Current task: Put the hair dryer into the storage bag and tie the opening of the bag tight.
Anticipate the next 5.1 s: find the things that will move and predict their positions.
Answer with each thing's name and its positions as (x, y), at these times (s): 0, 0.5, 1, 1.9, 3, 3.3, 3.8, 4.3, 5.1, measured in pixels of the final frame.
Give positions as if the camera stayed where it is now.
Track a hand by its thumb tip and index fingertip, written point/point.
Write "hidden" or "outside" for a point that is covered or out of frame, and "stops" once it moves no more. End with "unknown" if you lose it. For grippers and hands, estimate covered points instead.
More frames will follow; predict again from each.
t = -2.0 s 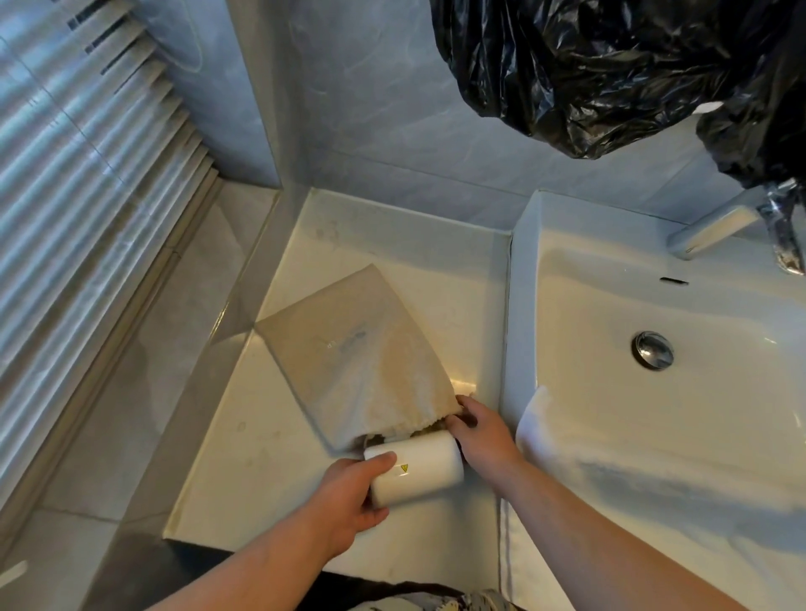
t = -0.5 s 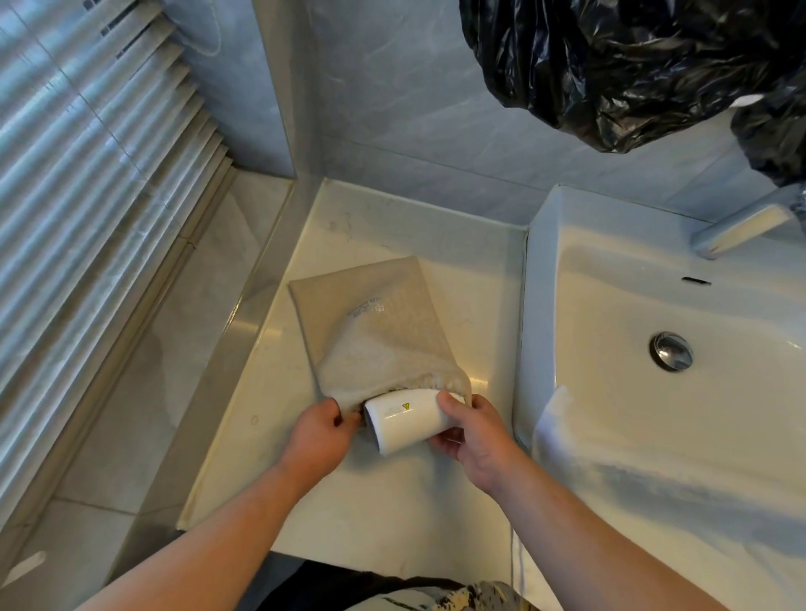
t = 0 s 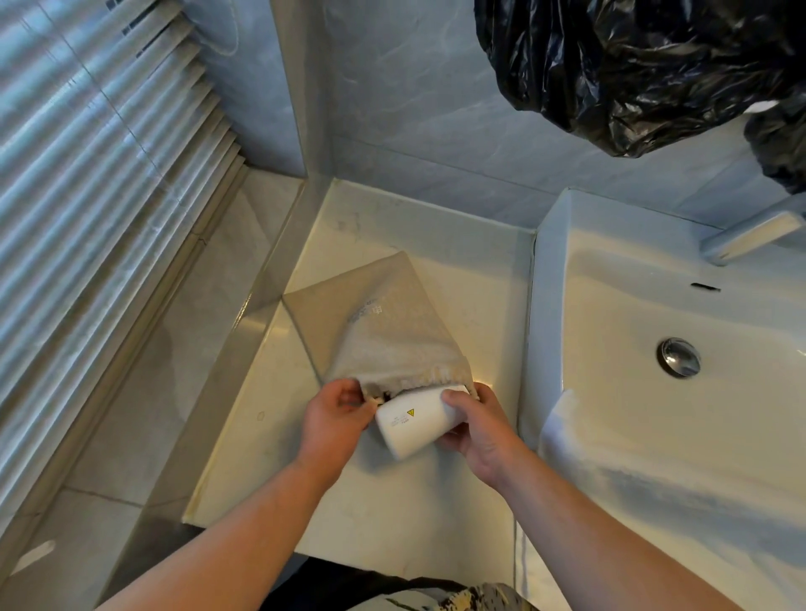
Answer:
white hair dryer: (419, 421) (426, 421) (420, 430) (420, 394) hidden hidden hidden hidden hidden
beige drawstring storage bag: (378, 330) (379, 323) (379, 332) (403, 316) (395, 325) (396, 325) (398, 327) (397, 334) (394, 333)
left hand: (369, 408)/(369, 398) (407, 389)/(377, 382) (370, 412)/(369, 396) (406, 420)/(388, 402) (363, 378)/(366, 395) (389, 359)/(380, 379) (352, 391)/(351, 411) (340, 391)/(324, 417) (344, 424)/(349, 430)
right hand: (441, 396)/(450, 387) (445, 399)/(449, 391) (429, 406)/(448, 399) (446, 396)/(461, 412) (433, 387)/(434, 374) (431, 351)/(431, 368) (449, 378)/(448, 405) (449, 413)/(456, 430) (426, 414)/(425, 435)

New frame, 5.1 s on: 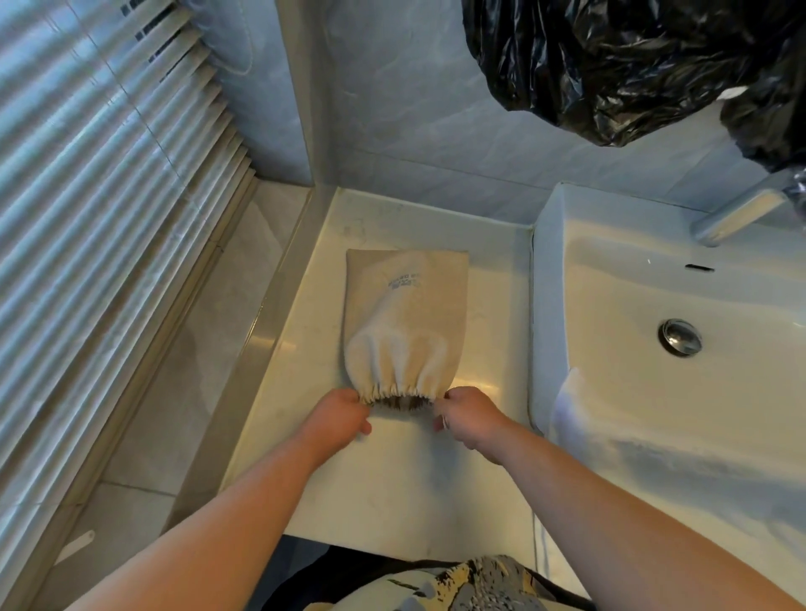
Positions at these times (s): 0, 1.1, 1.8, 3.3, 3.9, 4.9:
beige drawstring storage bag: (404, 325) (408, 318) (398, 347) outside outside outside
left hand: (360, 414)/(366, 419) (386, 319)/(379, 294) (366, 320)/(357, 324) (681, 508)/(620, 465) outside outside
right hand: (439, 401)/(439, 421) (439, 403)/(430, 406) (483, 344)/(493, 353) outside outside outside

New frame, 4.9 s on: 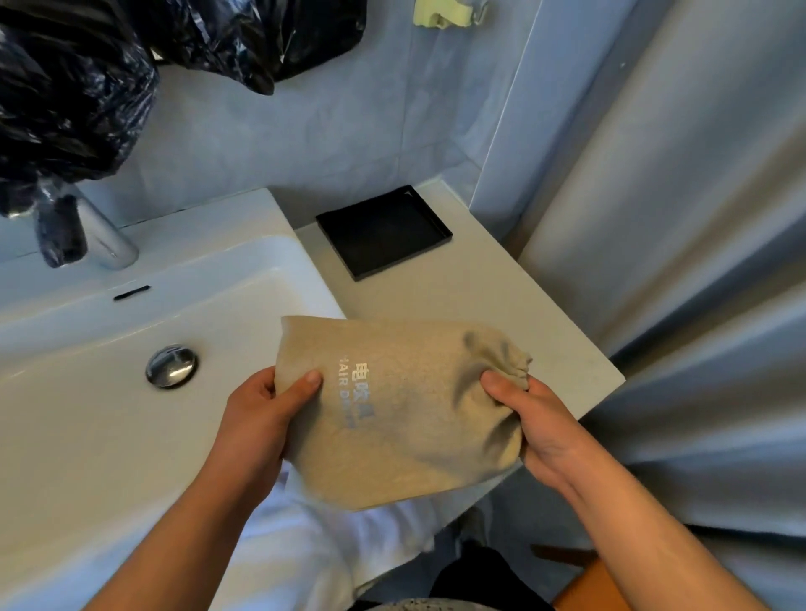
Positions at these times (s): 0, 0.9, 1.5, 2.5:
beige drawstring storage bag: (397, 406) (491, 287) (430, 232) (387, 222)
left hand: (322, 374)/(322, 374) (417, 272)/(424, 284) (369, 229)/(373, 237) (342, 218)/(343, 225)
right hand: (481, 378)/(469, 369) (543, 244)/(522, 250) (467, 192)/(460, 198) (411, 188)/(414, 194)

